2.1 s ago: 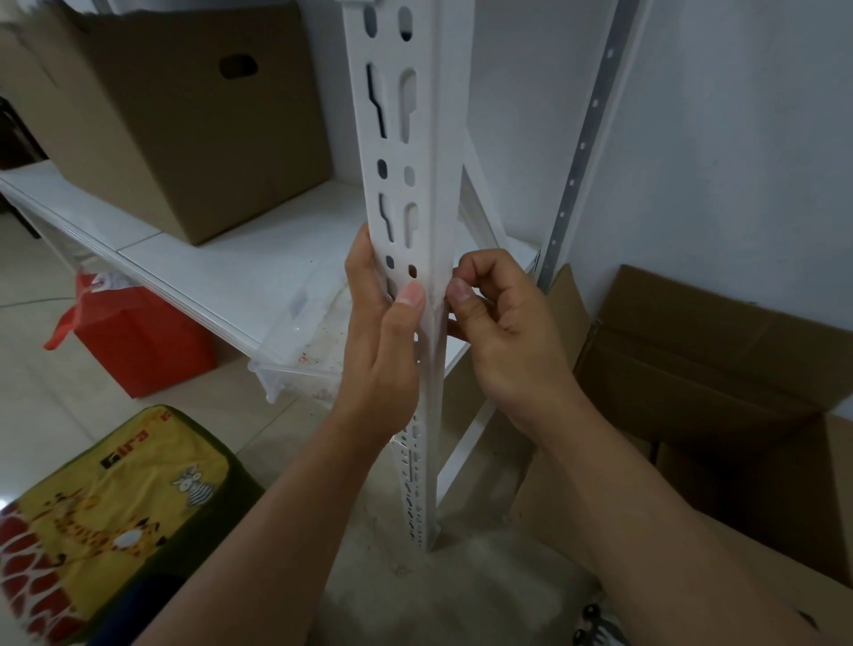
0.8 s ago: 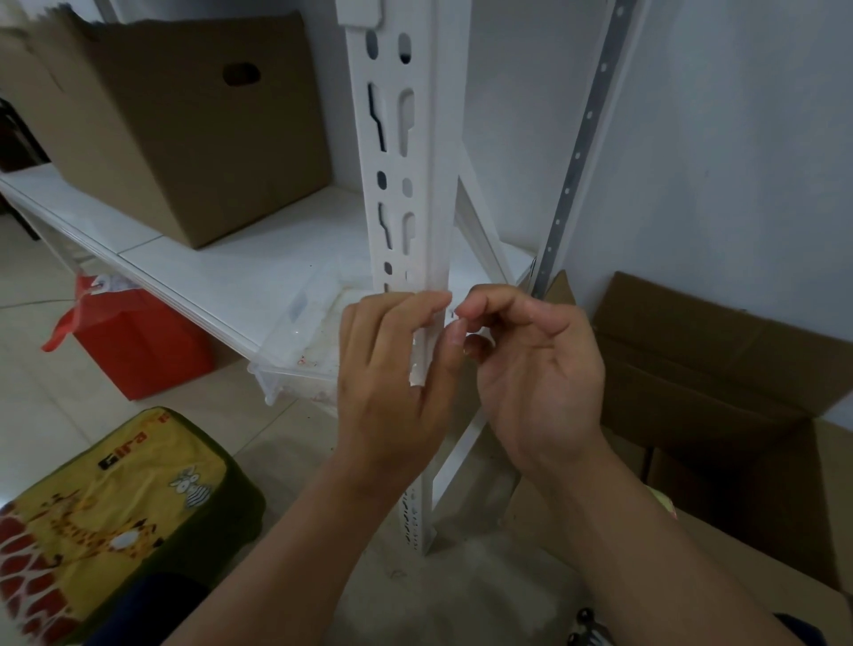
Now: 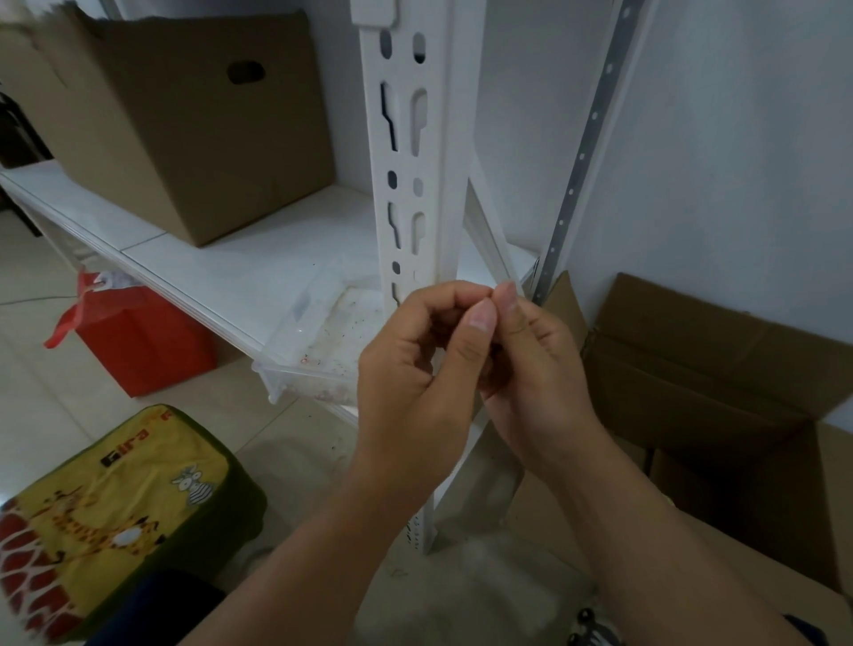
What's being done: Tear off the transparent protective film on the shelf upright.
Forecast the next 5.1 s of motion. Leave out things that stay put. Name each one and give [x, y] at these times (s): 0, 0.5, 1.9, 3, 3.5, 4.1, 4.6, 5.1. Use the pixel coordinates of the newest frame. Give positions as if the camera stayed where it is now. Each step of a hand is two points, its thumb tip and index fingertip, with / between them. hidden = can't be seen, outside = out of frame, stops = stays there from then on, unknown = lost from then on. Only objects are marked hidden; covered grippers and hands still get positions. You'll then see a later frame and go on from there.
left hand: [484, 308]/[496, 294] [486, 312]/[491, 284] [467, 306]/[471, 292] [357, 260]/[369, 330] [333, 313]/[347, 310] [447, 281]/[367, 205] [451, 283]/[356, 214] [445, 288]/[360, 212]
right hand: [504, 279]/[443, 313] [492, 286]/[457, 316] [494, 282]/[449, 325] [533, 271]/[456, 328] [473, 324]/[457, 342] [479, 318]/[456, 329] [496, 323]/[473, 334] [500, 334]/[483, 337]

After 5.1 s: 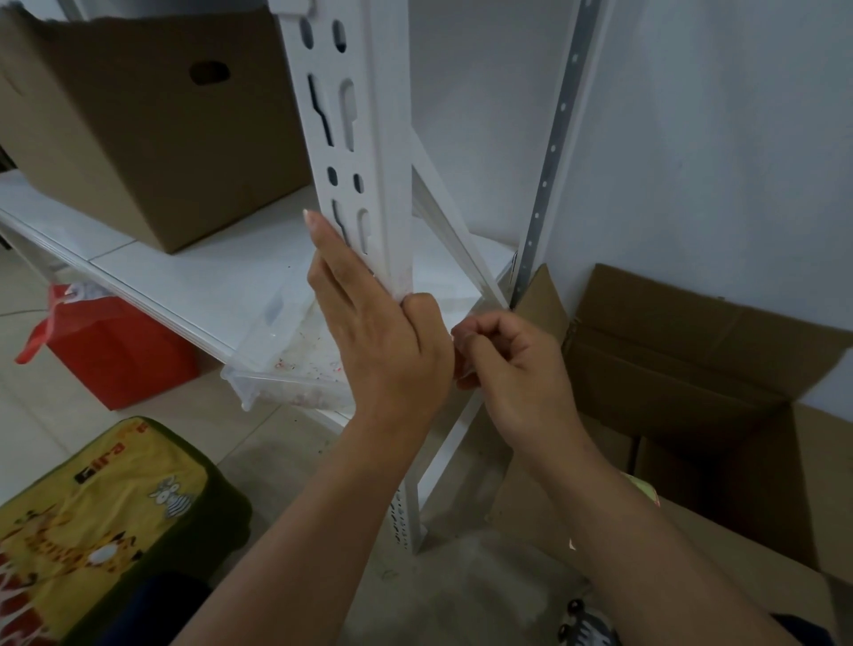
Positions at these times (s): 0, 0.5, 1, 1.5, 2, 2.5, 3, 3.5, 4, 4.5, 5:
left hand: [403, 287]/[309, 211] [411, 286]/[309, 214] [403, 284]/[309, 214] [401, 285]/[305, 216] [400, 288]/[309, 215] [402, 289]/[312, 214] [399, 320]/[318, 225] [400, 326]/[323, 231] [396, 340]/[329, 230] [393, 346]/[335, 238] [398, 350]/[337, 241]
right hand: [464, 330]/[447, 335] [473, 309]/[454, 304] [470, 318]/[450, 318] [465, 319]/[445, 319] [471, 324]/[450, 325] [468, 323]/[447, 323] [410, 299]/[408, 289] [418, 300]/[411, 298] [415, 297]/[410, 298] [411, 298]/[404, 302] [411, 297]/[405, 306]

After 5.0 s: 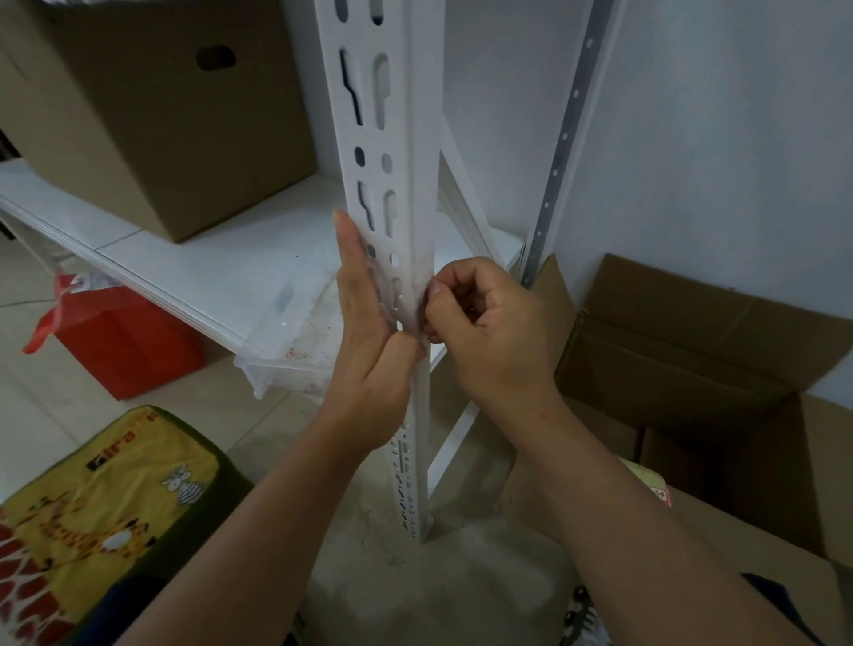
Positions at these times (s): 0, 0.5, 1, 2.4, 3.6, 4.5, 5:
small scrap of transparent film: [431, 285] [430, 287] [430, 291] [440, 284] [458, 325] [454, 319] [435, 311]
left hand: [419, 335]/[357, 226] [429, 314]/[340, 207] [441, 324]/[340, 202] [430, 328]/[340, 206] [449, 323]/[465, 329] [441, 333]/[454, 316] [430, 320]/[427, 308]
right hand: [433, 282]/[427, 291] [436, 282]/[430, 295] [436, 283]/[427, 298] [438, 289]/[437, 304] [457, 337]/[449, 351] [472, 310]/[441, 341] [464, 318]/[446, 353]

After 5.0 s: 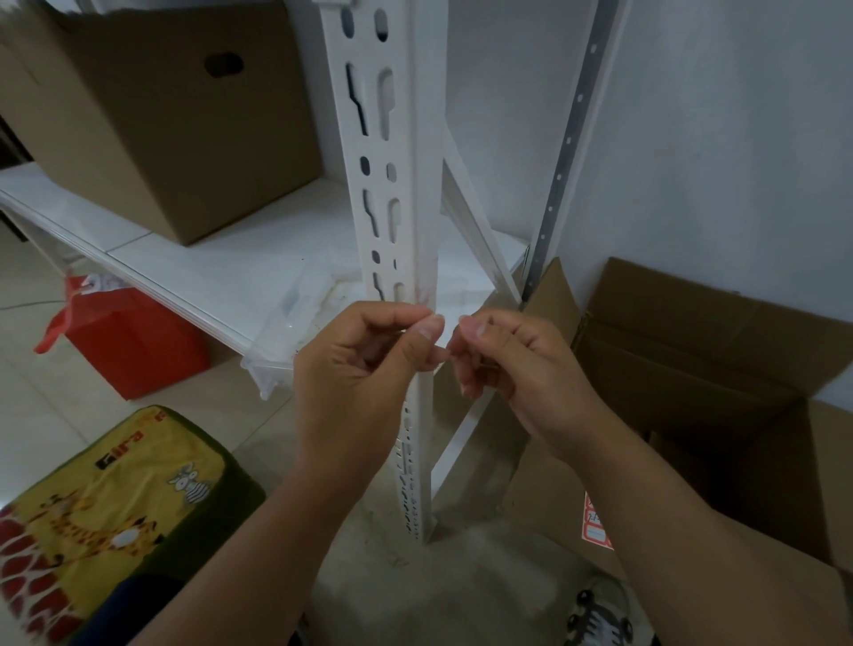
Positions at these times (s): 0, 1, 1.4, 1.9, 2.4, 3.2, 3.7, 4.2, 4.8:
left hand: [432, 325]/[429, 313] [359, 278]/[372, 245] [420, 286]/[343, 220] [424, 289]/[346, 223] [425, 300]/[346, 234] [429, 289]/[345, 215] [429, 302]/[344, 219] [427, 289]/[346, 215] [422, 291]/[365, 216]
right hand: [465, 322]/[448, 357] [456, 326]/[436, 341] [469, 315]/[423, 321] [469, 324]/[422, 324] [462, 319]/[415, 325] [467, 321]/[417, 335] [465, 318]/[416, 336] [466, 323]/[412, 336] [467, 324]/[418, 327]

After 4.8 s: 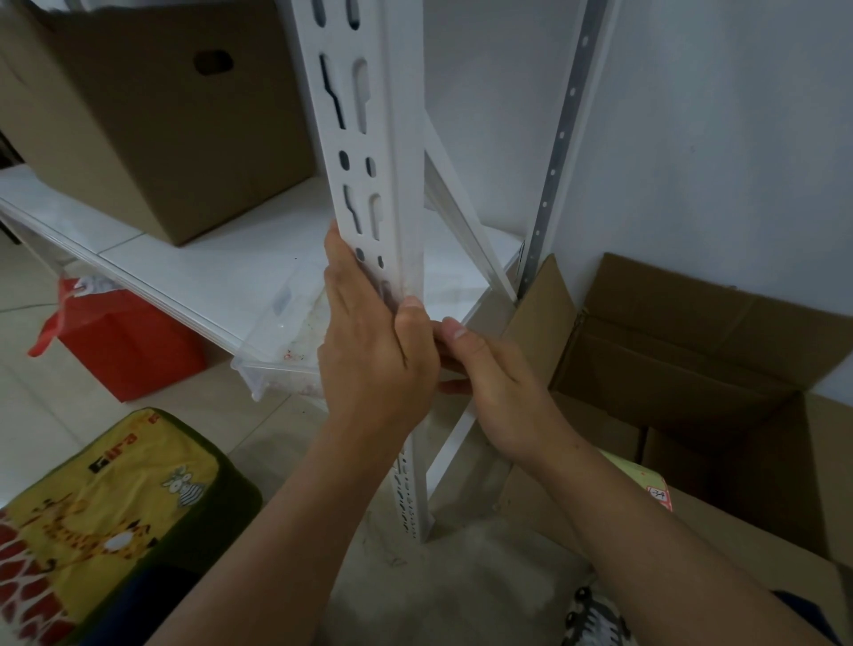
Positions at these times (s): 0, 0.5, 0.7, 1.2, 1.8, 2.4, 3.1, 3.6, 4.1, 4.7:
left hand: [408, 289]/[349, 213] [406, 286]/[345, 215] [410, 290]/[336, 210] [413, 288]/[326, 218] [413, 294]/[327, 220] [393, 303]/[325, 224] [399, 308]/[329, 227] [394, 312]/[330, 232] [397, 320]/[328, 230] [395, 322]/[328, 227]
right hand: [454, 321]/[406, 325] [455, 322]/[402, 328] [453, 322]/[400, 333] [455, 320]/[402, 335] [452, 311]/[402, 325] [416, 298]/[394, 280] [417, 302]/[408, 266] [411, 305]/[407, 317] [415, 307]/[411, 324] [415, 306]/[411, 325]

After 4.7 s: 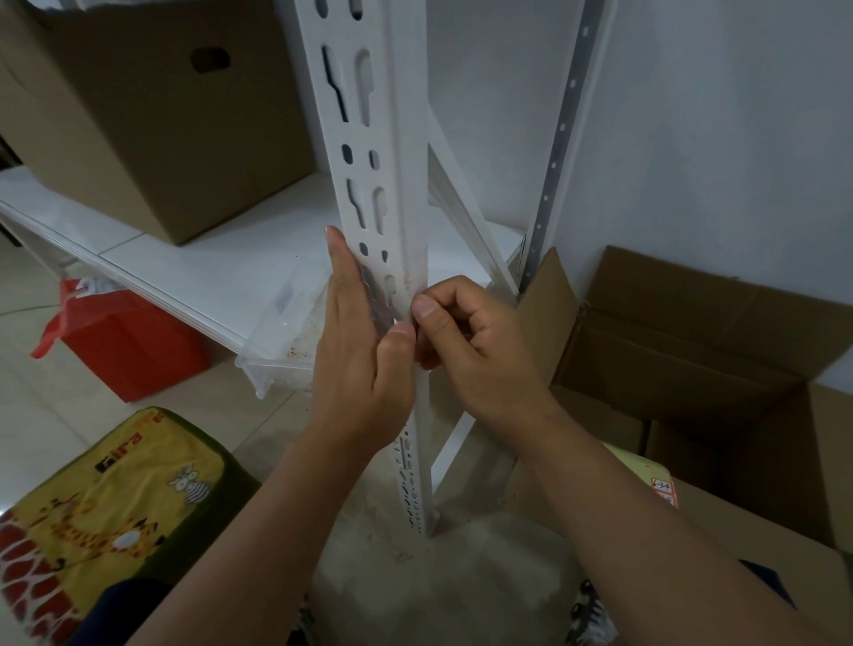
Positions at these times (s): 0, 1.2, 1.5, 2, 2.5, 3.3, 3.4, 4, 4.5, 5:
right hand: [420, 301]/[415, 320] [424, 298]/[419, 317] [426, 297]/[417, 320] [423, 299]/[418, 325] [422, 307]/[413, 327] [426, 289]/[425, 322] [432, 282]/[437, 320] [420, 289]/[441, 327] [423, 287]/[444, 325] [426, 277]/[441, 323]

